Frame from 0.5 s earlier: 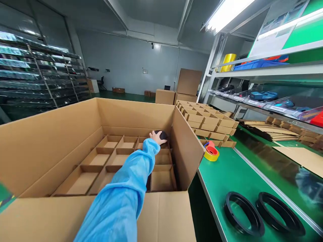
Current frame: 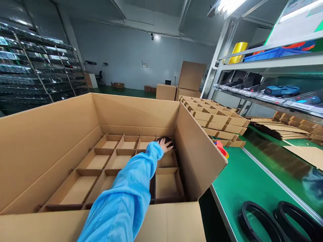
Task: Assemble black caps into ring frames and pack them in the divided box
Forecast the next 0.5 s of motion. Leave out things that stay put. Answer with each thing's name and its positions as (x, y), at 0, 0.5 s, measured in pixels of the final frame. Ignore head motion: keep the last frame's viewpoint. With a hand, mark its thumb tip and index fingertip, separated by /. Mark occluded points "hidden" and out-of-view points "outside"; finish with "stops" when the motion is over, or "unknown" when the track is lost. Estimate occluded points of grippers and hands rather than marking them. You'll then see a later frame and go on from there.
black round vent cap: (166, 142) (170, 151)
left hand: (173, 146)/(170, 141) outside/(218, 225)

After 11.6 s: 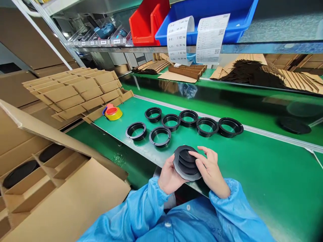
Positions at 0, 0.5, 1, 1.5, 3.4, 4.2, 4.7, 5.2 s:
black round vent cap: (187, 163) (190, 163) (192, 158) (196, 152) (238, 136) stops
black ring frame: (230, 127) (230, 127) (230, 127) (190, 155) (235, 143) stops
black round vent cap: (294, 125) (294, 125) (294, 125) (294, 125) (266, 118) (180, 154) (185, 157) (184, 155)
left hand: (176, 156)/(186, 154) (177, 155)/(188, 148) (180, 149)/(190, 149) (187, 146)/(194, 143) unknown
right hand: (198, 160)/(190, 154) (202, 158)/(190, 156) (206, 157)/(194, 150) (192, 160)/(199, 132) (270, 105)/(268, 110) (188, 148)/(181, 145) (196, 145)/(185, 148) (196, 146)/(184, 145)

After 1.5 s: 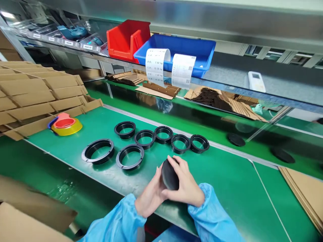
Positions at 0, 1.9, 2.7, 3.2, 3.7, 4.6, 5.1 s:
black round vent cap: (171, 175) (207, 154) stops
black ring frame: (165, 177) (205, 161) stops
black round vent cap: (236, 140) (225, 136) (154, 177) (159, 181) (158, 179) (161, 182) (161, 177)
right hand: (166, 185)/(173, 153) (226, 127)/(226, 131) (162, 173)/(155, 169) (169, 169)/(158, 172) (170, 170)/(158, 168) (168, 172)/(162, 173) (171, 172)/(162, 169)

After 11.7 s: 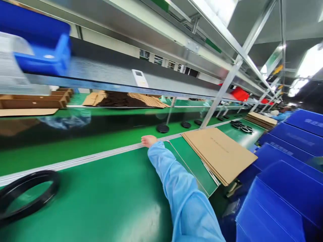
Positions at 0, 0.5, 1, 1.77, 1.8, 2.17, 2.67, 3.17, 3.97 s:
black round vent cap: (163, 128) (144, 145) (109, 174) hidden hidden hidden hidden hidden hidden

